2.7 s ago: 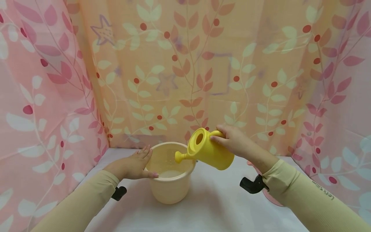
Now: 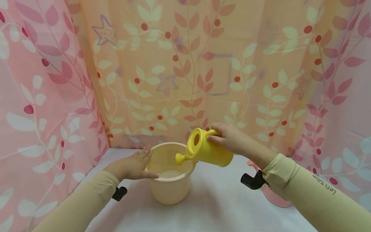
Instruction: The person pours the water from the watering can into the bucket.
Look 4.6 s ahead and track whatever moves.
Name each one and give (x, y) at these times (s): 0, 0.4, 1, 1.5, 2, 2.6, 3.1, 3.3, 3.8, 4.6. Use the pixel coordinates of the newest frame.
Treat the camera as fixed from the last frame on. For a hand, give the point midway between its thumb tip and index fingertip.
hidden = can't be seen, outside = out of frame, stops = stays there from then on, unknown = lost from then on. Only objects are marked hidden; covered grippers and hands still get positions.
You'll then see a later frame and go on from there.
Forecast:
yellow watering can: (209, 148) (209, 148) (209, 147) (208, 148) (208, 148) (207, 146) (207, 146) (206, 146) (205, 149) (201, 149)
right hand: (209, 139) (208, 140) (207, 140) (205, 140) (206, 141) (205, 139) (204, 140) (203, 141) (200, 143) (194, 141)

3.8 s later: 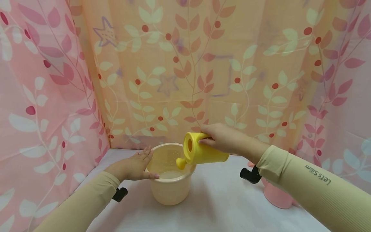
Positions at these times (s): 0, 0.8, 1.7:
yellow watering can: (205, 150) (202, 149) (197, 148)
right hand: (200, 144) (194, 142) (193, 141)

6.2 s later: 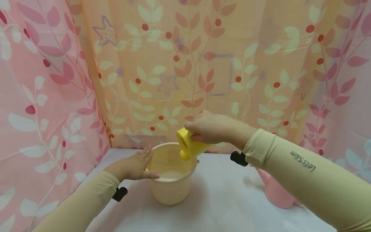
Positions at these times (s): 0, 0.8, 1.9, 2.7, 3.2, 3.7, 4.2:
yellow watering can: (193, 143) (209, 141) (218, 154) (226, 159) (229, 167) (226, 173) (226, 173)
right hand: (193, 139) (211, 136) (231, 147) (242, 155) (245, 167) (240, 174) (241, 177)

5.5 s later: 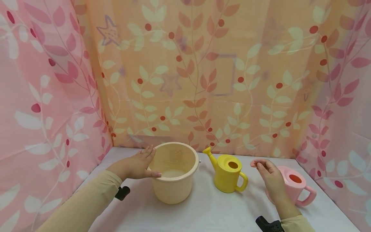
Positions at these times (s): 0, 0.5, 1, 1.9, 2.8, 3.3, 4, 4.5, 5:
pink watering can: (290, 185) (290, 185) (290, 185) (286, 188) (292, 182) (300, 173) (292, 164) (275, 154) (256, 148)
right hand: (257, 163) (291, 168) (312, 180) (305, 194) (311, 192) (319, 182) (312, 168) (294, 156) (274, 148)

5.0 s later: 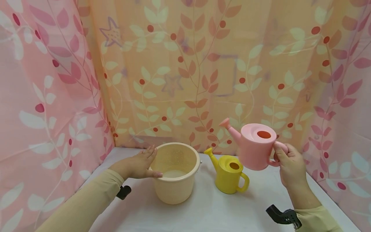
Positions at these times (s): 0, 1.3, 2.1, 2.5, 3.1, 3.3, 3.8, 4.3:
pink watering can: (256, 147) (222, 148) (216, 146) stops
right hand: (275, 148) (235, 142) (226, 139) (224, 140) (219, 137) stops

